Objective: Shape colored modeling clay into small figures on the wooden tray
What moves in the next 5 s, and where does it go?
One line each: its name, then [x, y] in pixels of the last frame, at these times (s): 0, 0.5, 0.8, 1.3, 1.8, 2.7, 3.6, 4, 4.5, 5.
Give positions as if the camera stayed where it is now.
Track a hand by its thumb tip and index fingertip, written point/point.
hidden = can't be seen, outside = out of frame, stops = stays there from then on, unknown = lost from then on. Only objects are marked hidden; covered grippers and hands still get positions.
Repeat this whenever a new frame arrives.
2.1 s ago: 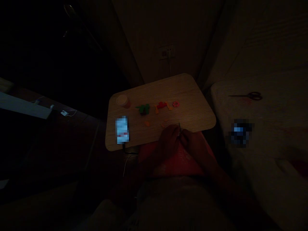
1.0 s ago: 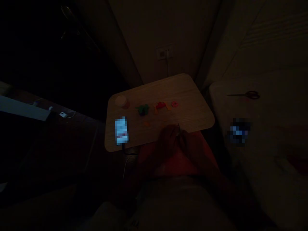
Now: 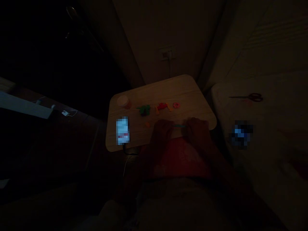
teal plastic clay knife: [180, 126] [179, 127] [179, 128] [179, 127] [185, 121] [180, 125] [177, 127] [177, 126] [186, 120] [181, 122]
right hand: [187, 125]/[186, 127] [185, 126]/[184, 125] [185, 126]/[185, 125] [184, 126]/[184, 124] [192, 121]/[190, 121] [184, 125]/[185, 127] [181, 126]/[181, 125] [181, 126]/[181, 125] [191, 120]/[189, 124] [186, 121]/[186, 124]

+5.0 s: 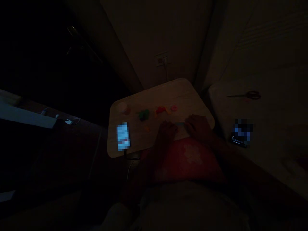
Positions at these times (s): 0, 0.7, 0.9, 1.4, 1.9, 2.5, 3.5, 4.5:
right hand: [186, 123]/[187, 126] [189, 122]/[189, 127] [185, 125]/[185, 126] [180, 125]/[180, 124] [180, 125]/[181, 125] [186, 121]/[188, 117] [183, 132]/[180, 131] [182, 133]/[179, 134]

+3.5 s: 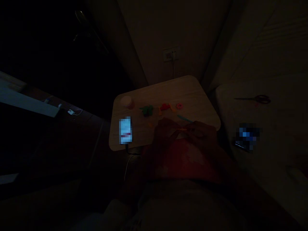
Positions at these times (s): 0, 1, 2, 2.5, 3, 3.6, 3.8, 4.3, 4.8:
thin orange clay strip: [182, 129] [180, 132] [174, 114] [174, 113] [174, 114] [173, 115] [174, 115] [176, 117] [181, 117]
left hand: [182, 131]/[181, 129] [182, 134]/[179, 132] [160, 108]/[162, 106] [167, 106]/[164, 104] [164, 105]/[163, 101] [149, 123]/[151, 122] [151, 125]/[152, 124] [170, 123]/[170, 122] [178, 124]/[176, 123]
right hand: [186, 131]/[183, 130] [185, 132]/[182, 133] [174, 116]/[174, 116] [176, 115]/[174, 113] [176, 116]/[174, 115] [175, 118]/[175, 119] [174, 119]/[176, 121] [177, 120]/[176, 119] [178, 119]/[180, 117]

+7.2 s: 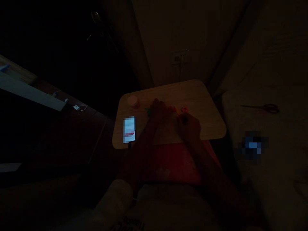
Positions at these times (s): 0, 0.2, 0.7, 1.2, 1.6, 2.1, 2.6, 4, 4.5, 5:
red and orange clay figure: [172, 109] [172, 109] [173, 108] [176, 107] [176, 107] [178, 109] [178, 109] [177, 104] [179, 105] [177, 102]
left hand: [174, 109]/[165, 106] [174, 109]/[166, 109] [176, 110]/[170, 108] [178, 107]/[171, 108] [179, 108]/[173, 108] [181, 110]/[173, 110] [179, 111]/[173, 111] [177, 105]/[170, 105] [181, 107]/[173, 106] [179, 104]/[172, 104]
right hand: [177, 117]/[179, 119] [177, 118]/[178, 119] [178, 118]/[179, 120] [179, 116]/[178, 118] [181, 113]/[179, 117] [180, 113]/[179, 114] [180, 112]/[179, 116] [178, 116]/[181, 115] [179, 113]/[180, 113] [180, 115]/[179, 112]

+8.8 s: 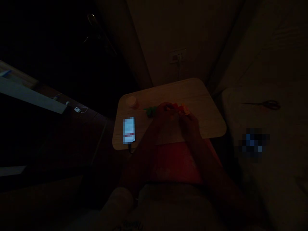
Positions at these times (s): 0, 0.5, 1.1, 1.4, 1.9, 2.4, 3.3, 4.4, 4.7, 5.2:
red and orange clay figure: [178, 108] [178, 109] [178, 110] [177, 110] [176, 110] [173, 108] [172, 107] [171, 106] stops
left hand: [180, 110]/[173, 108] [180, 110]/[173, 109] [181, 113]/[174, 109] [180, 113]/[174, 110] [179, 112]/[174, 110] [177, 111]/[171, 108] [177, 111]/[172, 108] [176, 110]/[171, 106] [174, 107]/[171, 107] [172, 104]/[170, 108]
right hand: [179, 113]/[179, 111] [179, 113]/[179, 111] [179, 113]/[179, 112] [178, 114]/[178, 112] [178, 114]/[179, 112] [178, 115]/[179, 114] [178, 113]/[178, 116] [185, 112]/[181, 113] [182, 113]/[180, 115] [180, 116]/[181, 117]

